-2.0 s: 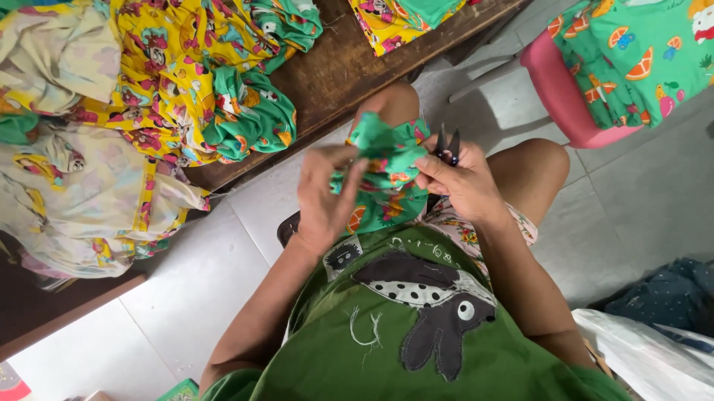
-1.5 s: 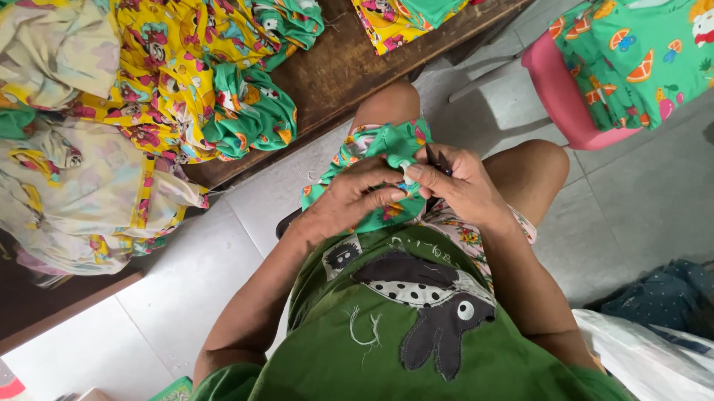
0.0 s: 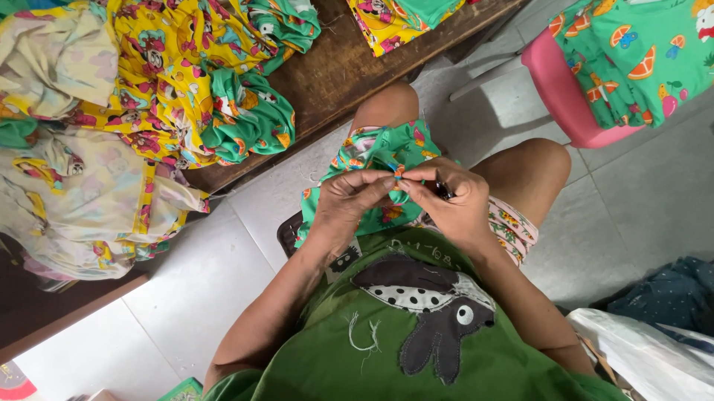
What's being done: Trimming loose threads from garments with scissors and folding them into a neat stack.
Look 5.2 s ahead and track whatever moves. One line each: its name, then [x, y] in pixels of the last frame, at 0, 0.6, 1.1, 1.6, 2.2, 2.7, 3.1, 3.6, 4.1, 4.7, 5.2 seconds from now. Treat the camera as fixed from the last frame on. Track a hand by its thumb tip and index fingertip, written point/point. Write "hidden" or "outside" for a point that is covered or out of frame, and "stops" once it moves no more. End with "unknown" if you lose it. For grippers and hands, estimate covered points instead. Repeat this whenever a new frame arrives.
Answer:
green fruit-print shirt: [377, 173] [381, 173] [382, 174] [384, 173] [388, 171] [393, 170] [394, 170] [396, 171] [392, 172] [391, 180] [379, 178]
dark thread snips: [441, 186] [447, 180] [445, 183] [445, 182] [431, 186] [429, 182] [451, 174] [449, 178] [454, 181] [462, 168] [523, 149]
left hand: [393, 180]/[393, 175] [402, 181]/[399, 170] [401, 178]/[399, 169] [396, 177]/[395, 177] [404, 171]/[402, 169] [410, 177]/[408, 171] [409, 179]/[408, 170] [409, 179]/[410, 155] [410, 190]/[417, 174] [399, 178]/[406, 160] [312, 159]/[319, 152]
right hand: [402, 184]/[404, 176] [409, 181]/[410, 173] [408, 180]/[409, 172] [408, 183]/[409, 178] [414, 195]/[420, 207] [420, 192]/[424, 209] [438, 177]/[434, 195] [421, 186]/[429, 181] [424, 195]/[431, 179] [435, 181]/[439, 174] [499, 139]/[501, 154]

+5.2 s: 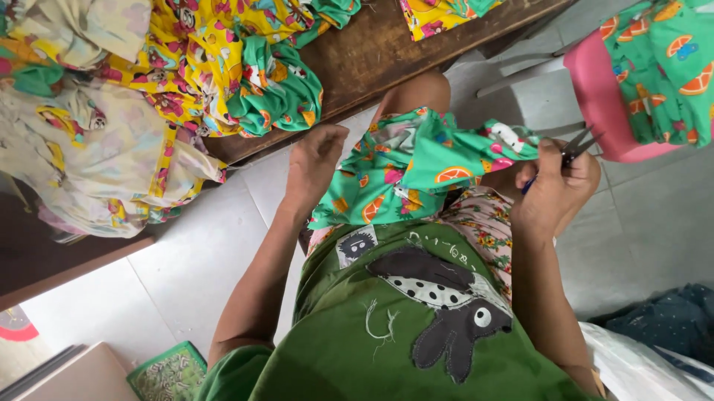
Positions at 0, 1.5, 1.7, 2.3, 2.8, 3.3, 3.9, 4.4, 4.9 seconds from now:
green fruit-print shirt: [407, 167] [402, 170] [397, 170] [396, 172] [394, 182] [412, 174] [399, 177] [400, 176] [406, 171]
dark thread snips: [567, 155] [575, 121] [473, 160] [486, 152] [425, 128] [527, 112] [438, 139] [448, 123] [442, 164]
left hand: [341, 140]/[349, 133] [359, 127]/[362, 131] [365, 124]/[371, 124] [352, 126]/[360, 121] [372, 161]/[382, 144] [346, 155]/[343, 133] [371, 155]/[377, 142] [373, 157]/[380, 157] [378, 154]/[381, 149]
right hand: [543, 141]/[542, 157] [526, 114]/[554, 107] [438, 155]/[459, 129] [457, 144]/[461, 131] [421, 138]/[421, 121] [488, 120]/[505, 119] [408, 153]/[413, 148] [417, 133]/[422, 129] [399, 161]/[407, 150]

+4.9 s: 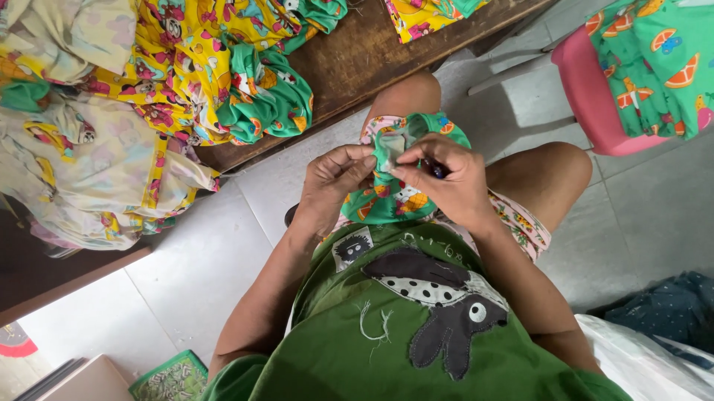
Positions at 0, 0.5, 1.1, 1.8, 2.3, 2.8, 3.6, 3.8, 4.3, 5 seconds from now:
green fruit-print shirt: [399, 176] [403, 173] [397, 168] [403, 172] [641, 226] [442, 134] [445, 124] [439, 121] [425, 125] [438, 154]
dark thread snips: [435, 168] [434, 172] [460, 134] [487, 128] [527, 101] [594, 55] [541, 173] [522, 172] [509, 192] [578, 191]
left hand: [371, 160]/[374, 154] [383, 166]/[385, 157] [347, 153]/[351, 150] [328, 154]/[335, 150] [492, 397]/[520, 335] [322, 130]/[310, 105] [488, 184]/[499, 184] [466, 183]/[476, 172] [495, 151]/[510, 146] [484, 190]/[478, 200]
right hand: [392, 167]/[400, 156] [400, 165]/[401, 162] [428, 142]/[439, 126] [465, 126]/[471, 125] outside [559, 59]/[556, 73] [519, 180]/[521, 165] [489, 182]/[503, 196] [471, 203]/[481, 196] [515, 198]/[517, 184]

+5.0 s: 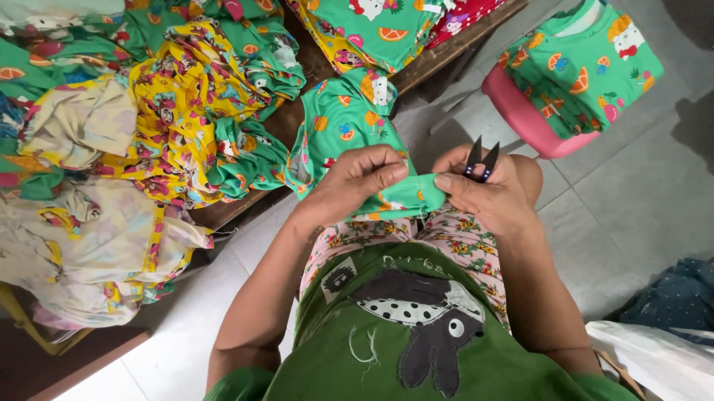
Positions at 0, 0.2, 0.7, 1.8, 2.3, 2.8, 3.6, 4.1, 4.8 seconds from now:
green fruit-print shirt: [357, 145] [352, 142] [361, 126] [388, 115] stops
dark thread snips: [481, 163] [456, 161] [453, 180] [454, 171] [474, 177] [459, 178] stops
left hand: [404, 170]/[405, 181] [399, 180]/[404, 185] [409, 171]/[414, 174] [429, 170]/[431, 159] stops
right hand: [438, 179]/[438, 168] [417, 174]/[421, 165] [417, 169]/[415, 167] [440, 174]/[445, 197] [454, 169]/[452, 184] [442, 177]/[444, 194] [442, 177]/[443, 190] [441, 177]/[443, 191] [446, 175]/[444, 183]

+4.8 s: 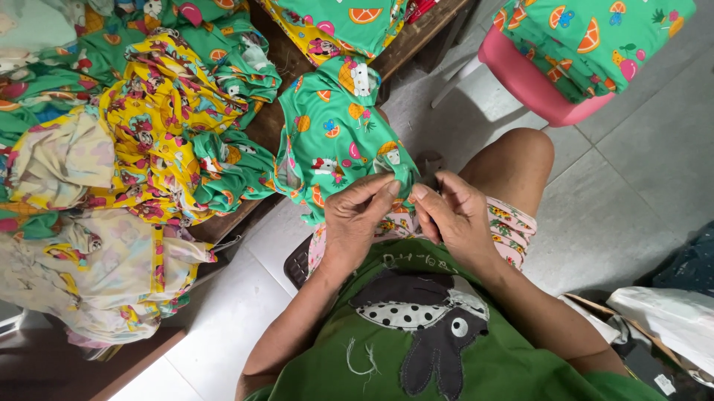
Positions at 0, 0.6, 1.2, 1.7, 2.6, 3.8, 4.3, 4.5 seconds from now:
left hand: [396, 187]/[396, 175] [405, 195]/[406, 184] [405, 192]/[407, 186] [396, 183]/[399, 176] stops
right hand: [419, 191]/[418, 200] [406, 183]/[418, 186] [422, 188]/[424, 183] [421, 197]/[421, 190] [418, 196]/[421, 204] [418, 196]/[419, 210] stops

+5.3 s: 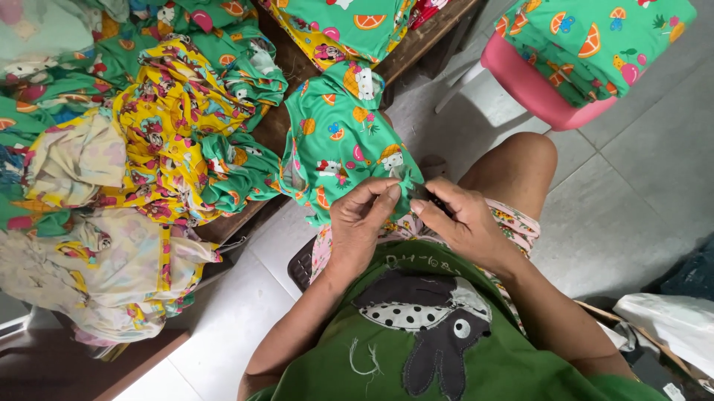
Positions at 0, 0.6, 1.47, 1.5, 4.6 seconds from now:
green fruit-print shirt: [344, 141] [343, 140] [344, 154] [343, 155] [351, 179]
dark thread snips: [428, 196] [428, 196] [431, 223] [428, 224] hidden
left hand: [397, 188]/[399, 180] [399, 188]/[404, 181] [399, 232]/[415, 221] [396, 236]/[411, 219] outside
right hand: [416, 203]/[417, 204] [417, 204]/[425, 207] [404, 248]/[403, 234] [406, 248]/[404, 232] unknown

